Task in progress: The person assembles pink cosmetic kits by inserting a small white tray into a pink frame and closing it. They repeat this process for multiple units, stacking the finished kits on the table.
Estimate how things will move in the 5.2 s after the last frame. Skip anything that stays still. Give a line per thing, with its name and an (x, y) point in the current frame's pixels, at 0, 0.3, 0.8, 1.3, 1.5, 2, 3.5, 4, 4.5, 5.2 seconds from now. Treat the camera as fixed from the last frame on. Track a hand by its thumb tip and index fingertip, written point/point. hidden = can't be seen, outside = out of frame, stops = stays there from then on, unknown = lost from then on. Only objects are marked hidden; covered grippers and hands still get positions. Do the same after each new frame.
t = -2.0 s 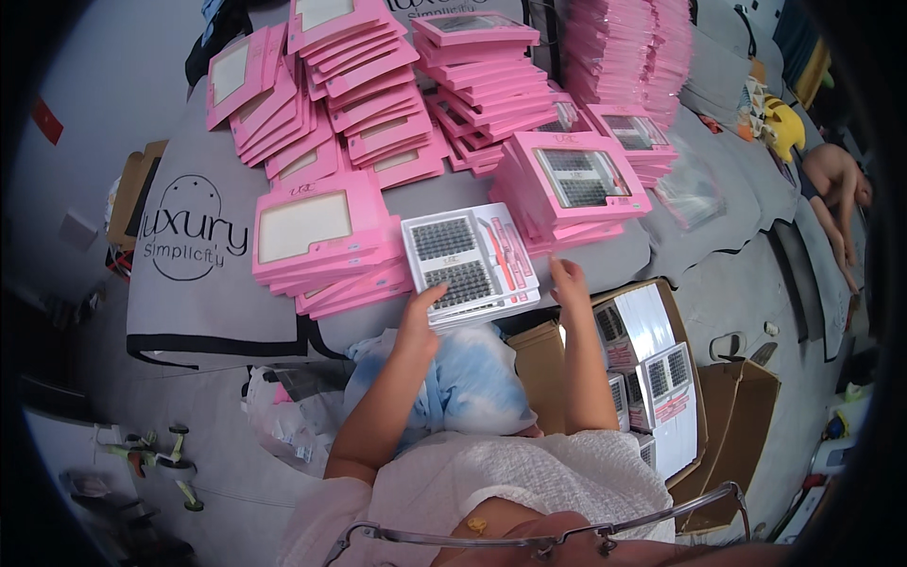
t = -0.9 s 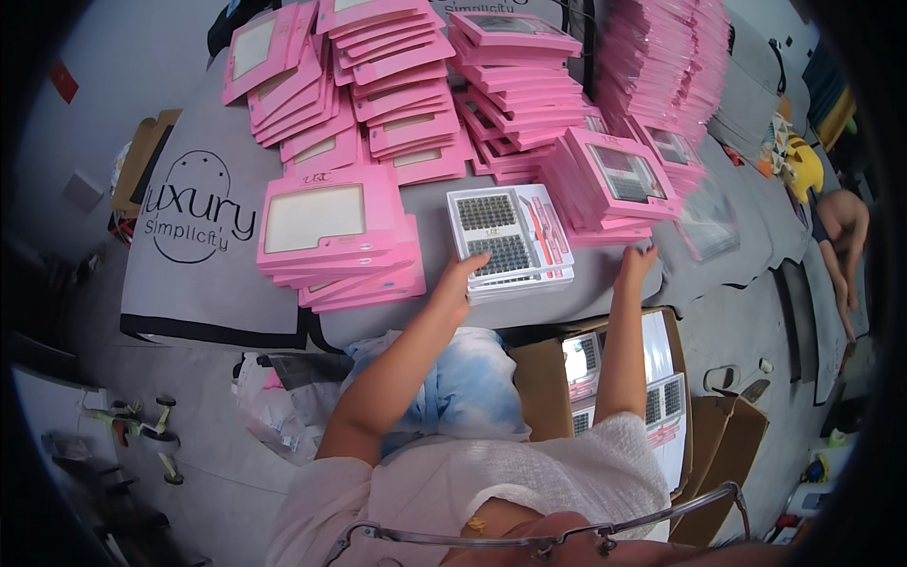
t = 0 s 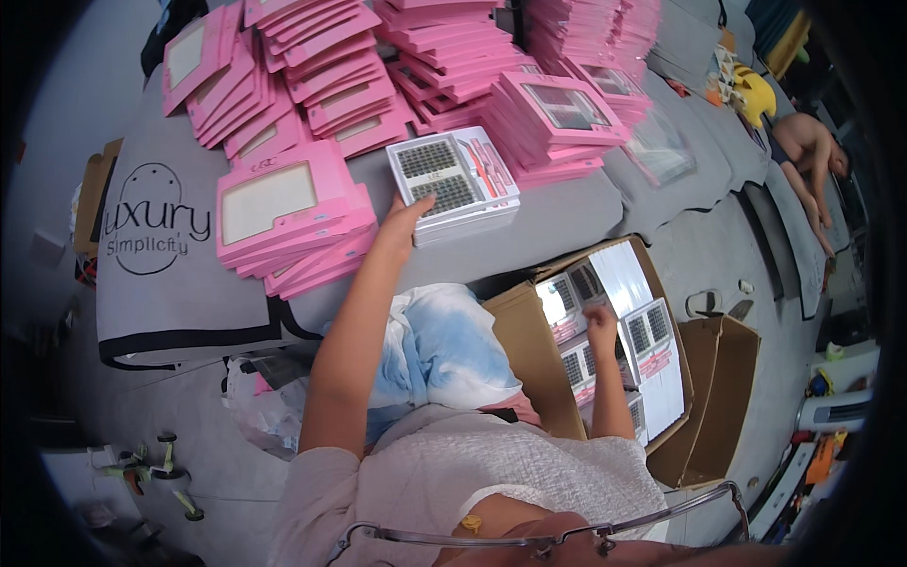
second stack of white lash trays: (580, 366) (580, 366) (586, 373) (589, 365) (594, 365) (591, 368) (423, 397) (410, 280) (436, 170) (418, 194)
white lash tray: hidden hidden hidden hidden hidden hidden hidden hidden (454, 155) (481, 160)
pink window sleeve: (279, 197) (279, 197) (279, 197) (279, 197) (279, 197) (279, 197) (279, 197) (279, 197) (279, 197) (265, 183)
left hand: (432, 199)/(422, 184) (425, 194)/(417, 181) (411, 279)/(413, 266) (474, 318)/(480, 322) (497, 327)/(501, 331) (516, 347)/(519, 351) (404, 382)/(399, 364) (391, 260)/(399, 239) (367, 171)/(355, 162) (220, 219)/(210, 214)
right hand: (590, 320)/(586, 307) (574, 366)/(556, 348) (587, 381)/(565, 361) (597, 380)/(568, 364) (601, 387)/(571, 371) (596, 379)/(562, 366) (501, 339)/(499, 329) (518, 232)/(516, 203) (517, 157)/(519, 154) (541, 167)/(538, 155)

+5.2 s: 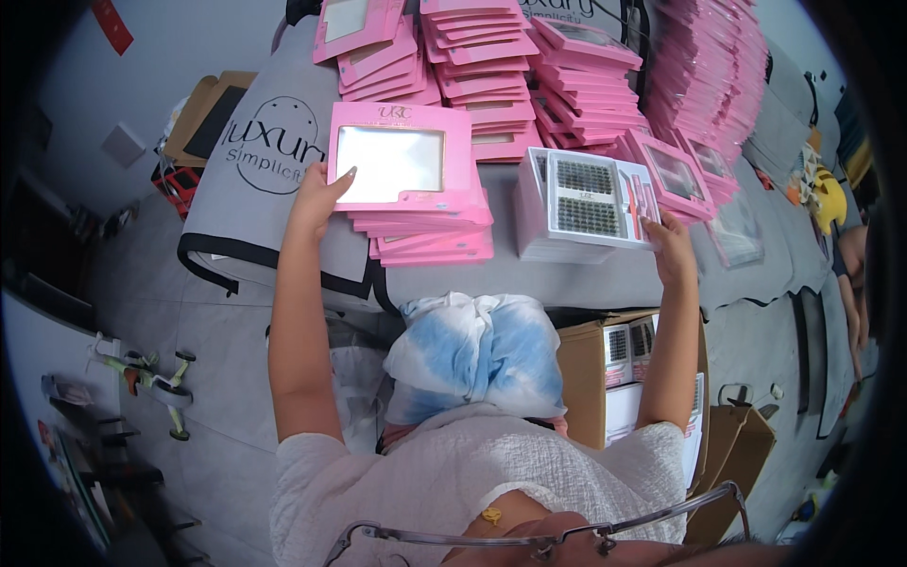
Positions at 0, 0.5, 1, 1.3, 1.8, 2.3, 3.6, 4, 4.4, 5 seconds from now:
white lash tray: (599, 200) (580, 238) (552, 296) (489, 339) (468, 382) (468, 382) (468, 382) (468, 382) (468, 382) hidden
pink window sleeve: (401, 157) (436, 228) (438, 313) (465, 342) (467, 387) (467, 387) (467, 387) (467, 387) (467, 387) hidden
white lash tray: hidden (583, 191) (583, 191) (583, 191) (583, 191) (583, 188) (614, 236) (573, 266) (560, 291) (457, 358)
pink window sleeve: hidden (398, 188) (398, 188) (398, 188) (398, 188) (413, 187) (515, 236) (434, 273) (440, 311) (464, 349)
left hand: (353, 172)/(341, 165) (369, 240)/(385, 236) (389, 334)/(379, 297) (419, 369)/(402, 328) (394, 320)/(381, 291) (383, 191)/(355, 189) (439, 252)/(455, 233) (380, 300)/(386, 277) (392, 344)/(391, 311) (393, 364)/(409, 355)
right hand: (644, 221)/(643, 210) (636, 242)/(638, 209) (597, 302)/(599, 267) (556, 339)/(552, 315) (639, 218)/(645, 223) (626, 207)/(631, 221) (591, 239)/(590, 215) (628, 285)/(636, 242) (609, 300)/(615, 260) (547, 343)/(529, 331)

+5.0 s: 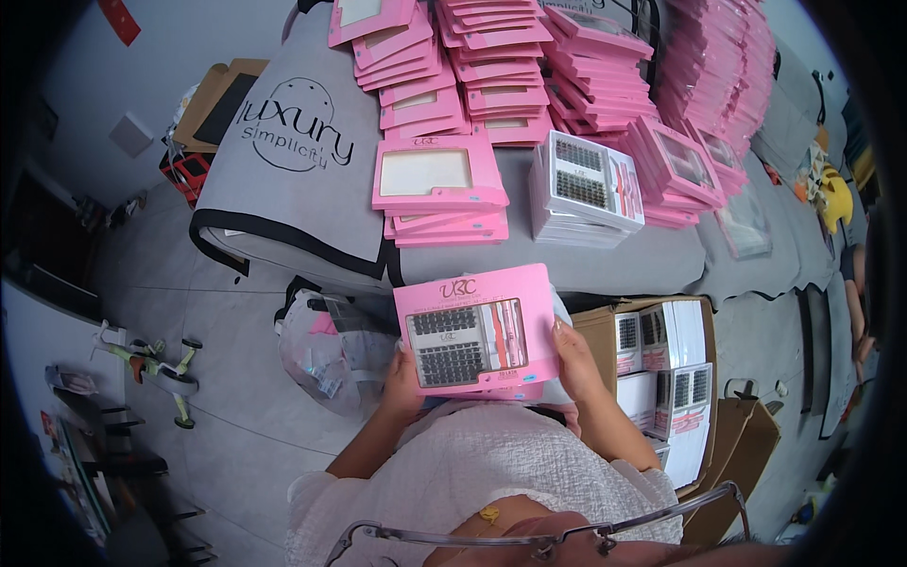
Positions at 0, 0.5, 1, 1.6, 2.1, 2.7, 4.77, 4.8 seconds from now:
white lash tray: (469, 340) (463, 367) (463, 367) (463, 367) (463, 367) (463, 367) hidden hidden
pink window sleeve: (476, 330) (479, 360) (479, 360) (479, 360) (479, 360) (479, 360) hidden hidden
white lash tray: (594, 179) (594, 179) (587, 170) (562, 202) (584, 239) (555, 309) (458, 379) (458, 379)
pink window sleeve: (434, 172) (434, 172) (434, 172) (437, 168) (421, 183) (446, 289) (474, 360) (474, 360)
white lash tray: hidden hidden hidden (590, 169) (590, 169) (590, 169) (561, 278) (564, 278)
pink window sleeve: hidden hidden hidden hidden hidden (443, 178) (433, 249) (439, 255)
left hand: (405, 345)/(421, 337) (401, 307)/(396, 290) (551, 205)/(537, 179) (403, 177)/(392, 170) (367, 186)/(368, 187) (394, 292)/(388, 264) (383, 253)/(376, 231) (386, 258)/(379, 235)
right hand: (560, 323)/(541, 312) (641, 208)/(651, 208) (619, 201)/(633, 191) (601, 251)/(598, 232) (621, 275)/(638, 241) (597, 298)/(601, 257) (612, 284)/(614, 240) (613, 283)/(616, 240)

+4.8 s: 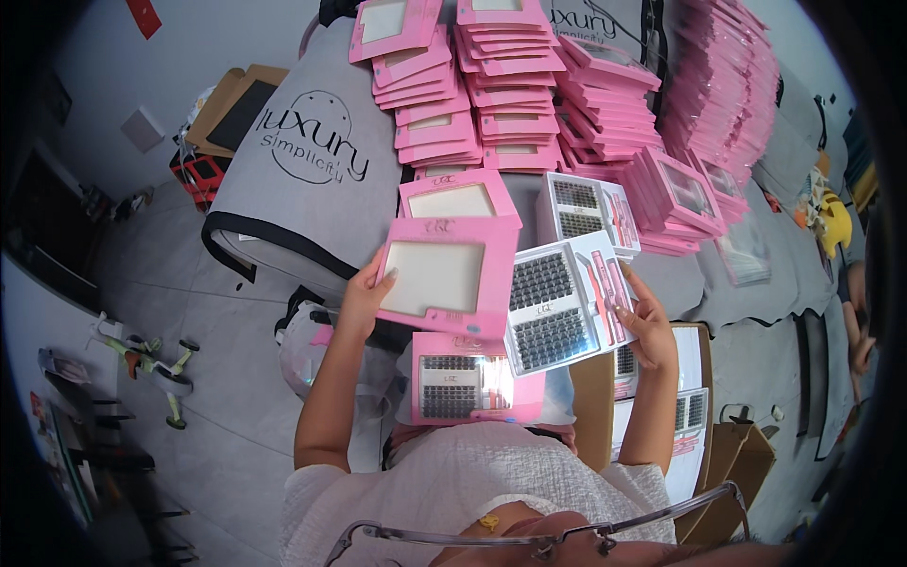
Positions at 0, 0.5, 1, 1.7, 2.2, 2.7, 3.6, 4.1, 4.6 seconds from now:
white lash tray: (568, 302) (480, 341) (466, 388) (466, 388) (466, 388) (466, 388) hidden hidden hidden
pink window sleeve: (446, 275) (488, 331) (477, 380) (477, 380) (477, 380) (477, 380) hidden hidden hidden
white lash tray: (594, 208) (594, 208) (594, 208) (595, 233) (580, 264) (555, 277) (453, 385) stops
pink window sleeve: (458, 198) (458, 198) (458, 198) (457, 211) (444, 242) (474, 294) (466, 377) stops
white lash tray: hidden hidden hidden (588, 194) (588, 194) (588, 194) (582, 213) (597, 243) (566, 279)
pink window sleeve: hidden hidden hidden hidden hidden (451, 215) (446, 224) (449, 225) (442, 248)
left hand: (395, 275)/(389, 251) (432, 353)/(414, 314) (399, 327)/(384, 299) (429, 221)/(412, 211) (383, 242)/(392, 238) (407, 306)/(416, 291) (407, 252)/(392, 233) (419, 226)/(402, 215) (391, 253)/(385, 231)
right hand: (616, 308)/(620, 266) (563, 330)/(559, 308) (632, 240)/(647, 240) (633, 251)/(643, 234) (622, 280)/(635, 249) (600, 302)/(609, 271) (614, 232)/(634, 231) (632, 264)/(638, 254) (613, 286)/(618, 251)

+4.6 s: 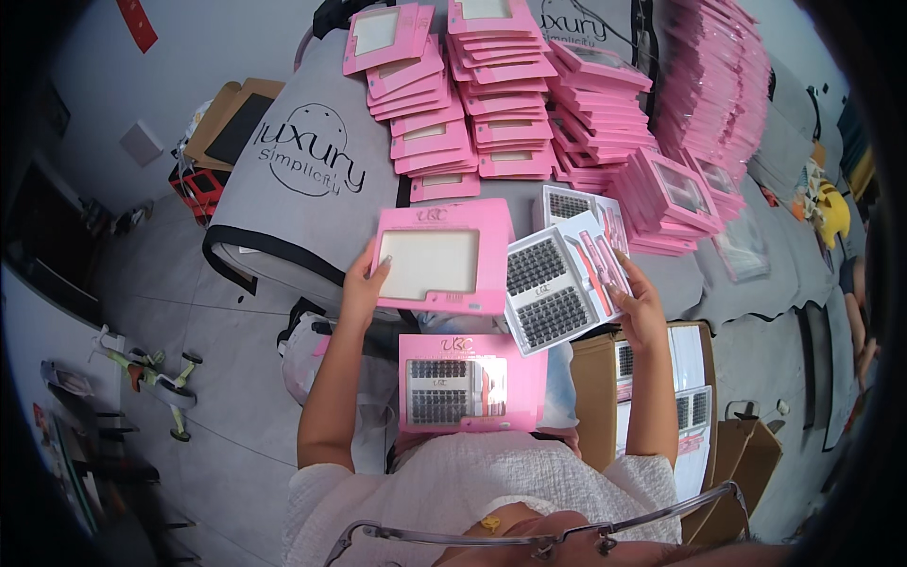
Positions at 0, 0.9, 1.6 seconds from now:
white lash tray: (564, 283) (454, 394) (454, 394)
pink window sleeve: (441, 257) (468, 386) (468, 386)
white lash tray: (584, 207) (584, 207) (593, 236)
left hand: (390, 262)/(384, 241) (392, 385)/(381, 358) (423, 240)/(410, 243)
right hand: (611, 288)/(615, 253) (623, 267)/(630, 261) (627, 263)/(632, 252)

